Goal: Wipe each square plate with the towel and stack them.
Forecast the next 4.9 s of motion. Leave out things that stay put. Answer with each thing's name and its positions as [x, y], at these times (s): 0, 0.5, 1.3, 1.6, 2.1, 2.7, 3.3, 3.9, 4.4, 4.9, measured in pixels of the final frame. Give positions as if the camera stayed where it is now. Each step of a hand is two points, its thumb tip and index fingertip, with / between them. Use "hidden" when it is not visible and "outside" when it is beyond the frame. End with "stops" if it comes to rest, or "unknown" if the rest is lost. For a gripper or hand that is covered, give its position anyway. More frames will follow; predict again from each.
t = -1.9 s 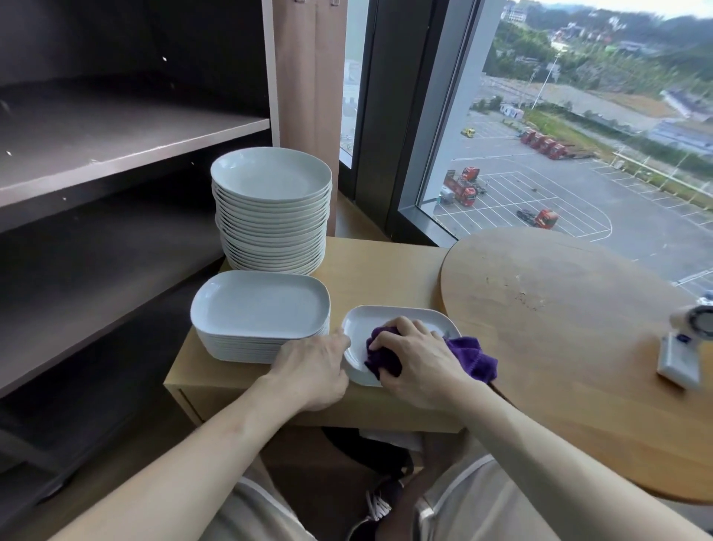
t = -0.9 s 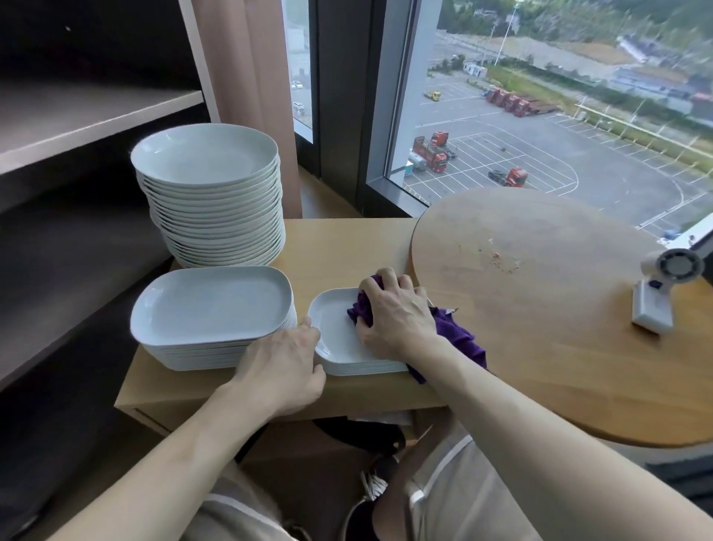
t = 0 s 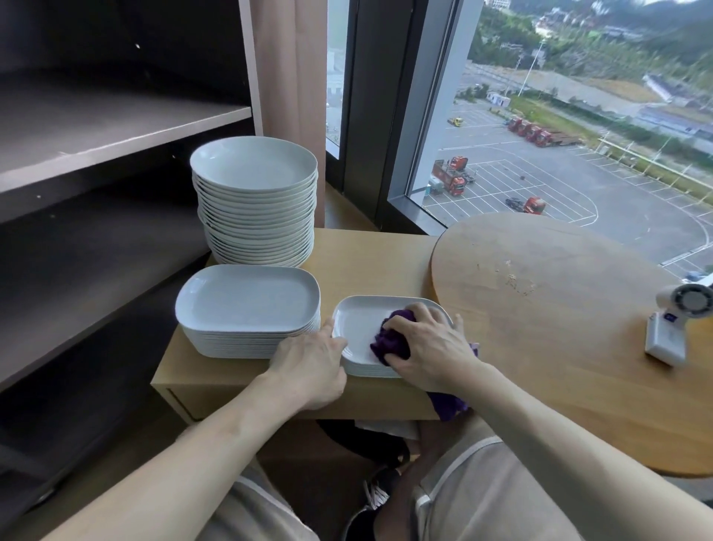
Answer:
purple towel: [399, 342] [418, 336] [379, 342] [431, 361] [445, 381] [419, 370] [418, 368] [401, 360] [406, 354] [413, 352]
white rounded rectangular plate: [390, 331] [388, 332] [395, 331] [389, 333] [386, 335] [390, 331] [385, 303] [326, 281] [274, 286] [256, 296]
left hand: [337, 362]/[338, 349] [342, 358]/[335, 349] [355, 355]/[335, 342] [356, 356]/[337, 343] [351, 356]/[337, 341] [348, 352]/[335, 348] [351, 343]/[357, 314] [311, 300]/[281, 276] [233, 304]/[214, 291] [238, 328]/[200, 321]
right hand: [383, 351]/[385, 327] [402, 339]/[413, 321] [371, 357]/[362, 330] [415, 365]/[406, 335] [415, 352]/[406, 327] [402, 361]/[391, 332] [402, 351]/[390, 319] [392, 353]/[379, 316] [393, 352]/[383, 315] [400, 345]/[395, 313]

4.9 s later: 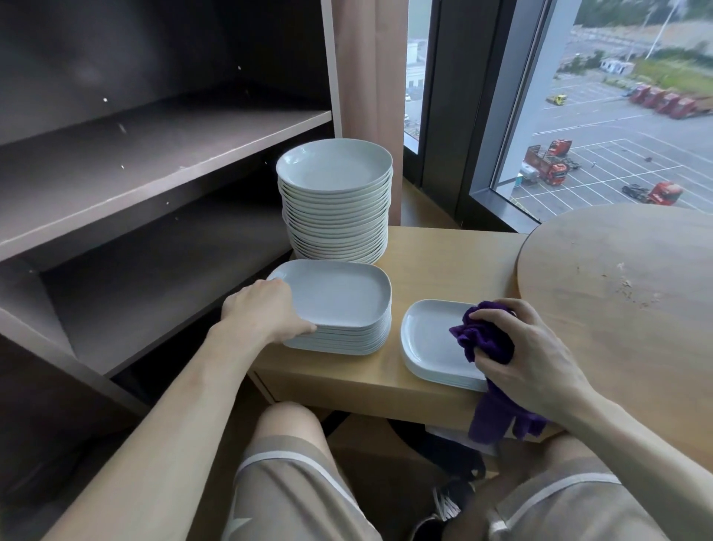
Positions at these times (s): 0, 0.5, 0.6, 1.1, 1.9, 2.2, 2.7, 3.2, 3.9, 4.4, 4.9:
purple towel: [490, 363] [496, 365] [495, 365] [494, 368] [450, 388] [465, 397] [523, 376] [452, 379] [485, 387] [519, 387] [497, 370]
white rounded rectangular plate: [451, 338] [451, 338] [458, 335] [439, 339] [436, 341] [443, 347] [441, 346] [431, 344] [434, 351] [433, 343] [450, 338]
left hand: [312, 323]/[279, 313] [429, 363]/[413, 327] [426, 363]/[410, 331] [418, 358]/[409, 343] [417, 358]/[410, 308] [423, 361]/[415, 333] [422, 361]/[414, 328] [422, 364]/[404, 294] [422, 361]/[414, 315] [422, 364]/[419, 345] [420, 361]/[421, 320]
right hand: [474, 354]/[470, 318] [486, 358]/[489, 322] [486, 359]/[487, 323] [476, 345]/[488, 323] [417, 348]/[411, 328] [431, 366]/[428, 345] [508, 347]/[505, 324] [412, 334]/[417, 310] [457, 368]/[448, 355] [500, 354]/[505, 342] [462, 336]/[467, 315]

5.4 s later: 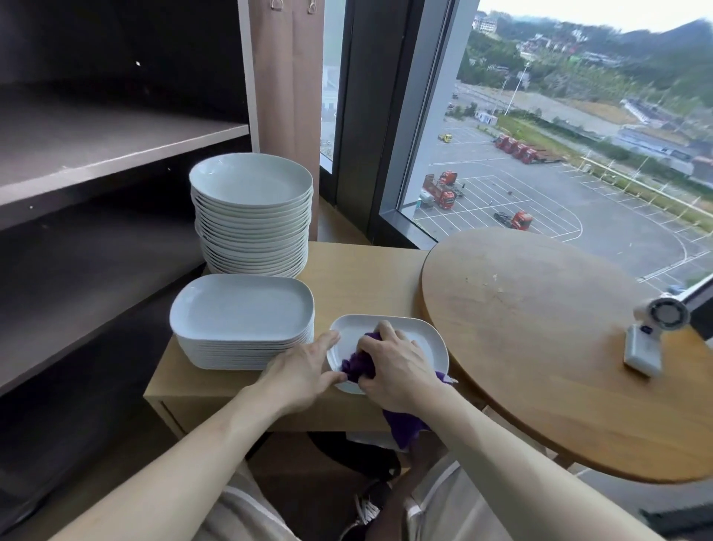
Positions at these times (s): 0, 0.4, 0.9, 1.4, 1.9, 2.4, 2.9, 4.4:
purple towel: [384, 390] [392, 368] [403, 375] [367, 382] [395, 365] [418, 380] [415, 367] [409, 364]
white rounded rectangular plate: [390, 349] [383, 350] [376, 351] [387, 349] [376, 348] [378, 349] [375, 350] [376, 320]
left hand: [346, 372]/[339, 328] [347, 380]/[339, 331] [348, 380]/[347, 339] [344, 378]/[340, 349] [347, 380]/[341, 351] [348, 376]/[340, 351] [345, 379]/[338, 358] [341, 348]/[348, 333]
right hand: [358, 373]/[361, 355] [383, 370]/[384, 354] [390, 343]/[400, 331] [352, 375]/[355, 354] [387, 361]/[397, 345] [404, 374]/[399, 352] [412, 351]/[403, 333] [401, 354]/[396, 334]

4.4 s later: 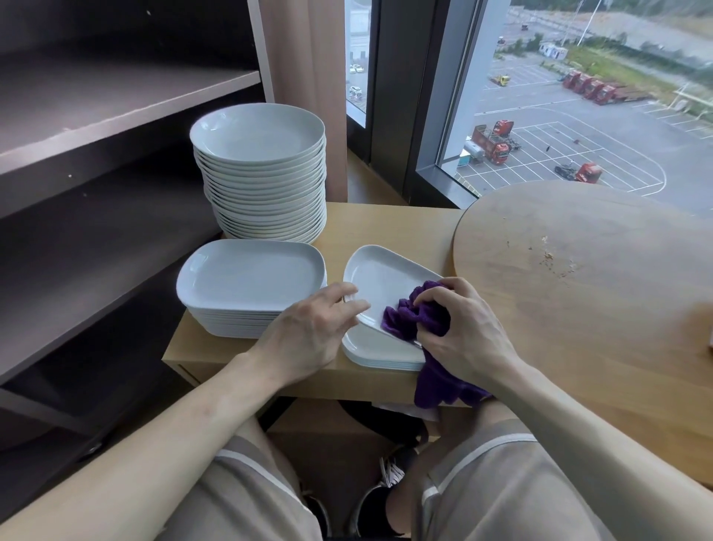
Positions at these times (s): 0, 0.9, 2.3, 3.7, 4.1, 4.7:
purple towel: [429, 340] [431, 340] [421, 334] [385, 346] [389, 356] [455, 357]
white rounded rectangular plate: [393, 290] [298, 250] [250, 273] stops
white rounded rectangular plate: [381, 345] [381, 345] [381, 345] [340, 314] [359, 332] [366, 333]
left hand: [352, 321]/[360, 304] [257, 275]/[245, 260] [349, 339]/[331, 313] [350, 369]/[342, 335] [366, 362]/[350, 288] [367, 363]/[359, 328]
right hand: [421, 329]/[415, 306] [424, 326]/[418, 303] [414, 344]/[410, 311] [350, 315]/[344, 301] [345, 334]/[344, 312] [431, 335]/[431, 320]

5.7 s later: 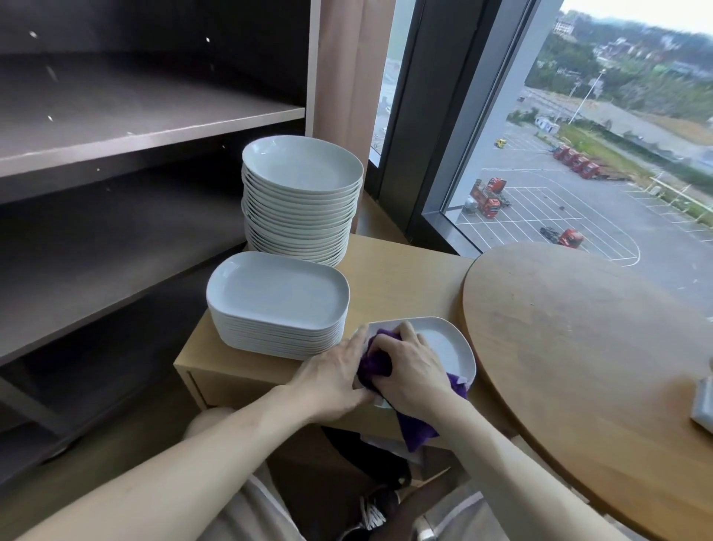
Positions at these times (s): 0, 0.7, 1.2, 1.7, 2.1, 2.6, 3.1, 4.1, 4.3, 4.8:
purple towel: [396, 390] [446, 387] [415, 370] [412, 394] [458, 399] [444, 389] [400, 396] [404, 411] [395, 407] [391, 401]
white rounded rectangular plate: [421, 357] [404, 357] [414, 356] [415, 355] [406, 359] [406, 359] [418, 356] stops
left hand: [380, 399]/[374, 325] [384, 397]/[370, 330] [382, 396]/[370, 319] [382, 394]/[369, 324] [384, 397]/[385, 348] [385, 395]/[375, 341] [378, 391]/[376, 334] [381, 390]/[371, 335] [375, 389]/[375, 358] [375, 388]/[372, 341]
right hand: [370, 374]/[371, 357] [423, 326]/[431, 323] [373, 335]/[398, 327] [381, 386]/[393, 361] [430, 358]/[438, 343] [404, 344]/[418, 331] [377, 379]/[380, 360] [381, 364]/[395, 362] [375, 369]/[387, 361] [373, 365]/[386, 357]

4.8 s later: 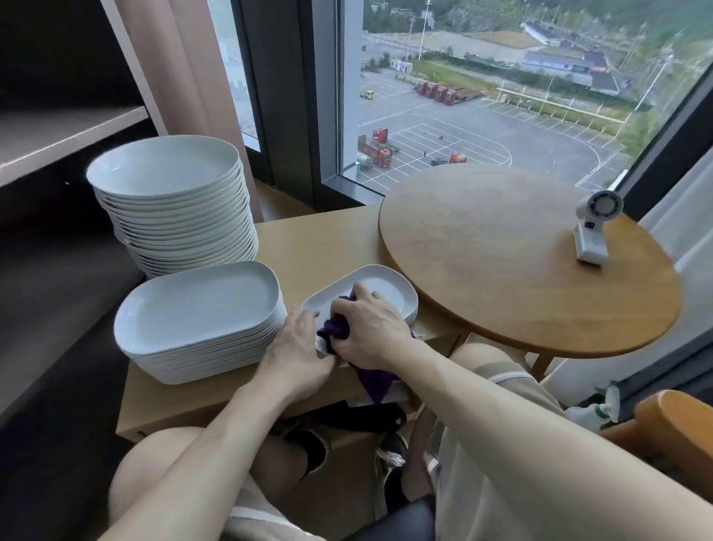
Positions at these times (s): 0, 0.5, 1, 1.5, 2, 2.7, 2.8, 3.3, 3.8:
purple towel: [356, 355] [413, 317] [394, 319] [386, 327] [380, 324] [362, 319] [364, 314] [357, 317] [359, 325]
white rounded rectangular plate: [361, 306] [356, 311] [351, 311] [354, 310] [355, 305] [336, 286] [324, 279] [232, 265] [215, 295]
left hand: [338, 351]/[318, 311] [335, 349]/[310, 302] [331, 350]/[317, 319] [330, 349]/[315, 332] [324, 340]/[314, 319] [289, 303]/[302, 283] [271, 296]/[286, 277] [148, 302]/[172, 277] [146, 315]/[133, 302]
right hand: [327, 332]/[336, 320] [383, 291]/[384, 279] [377, 314]/[377, 300] [366, 325]/[364, 309] [366, 324]/[365, 308] [351, 332]/[346, 306] [353, 327]/[349, 301] [355, 332]/[347, 303] [356, 334]/[348, 308]

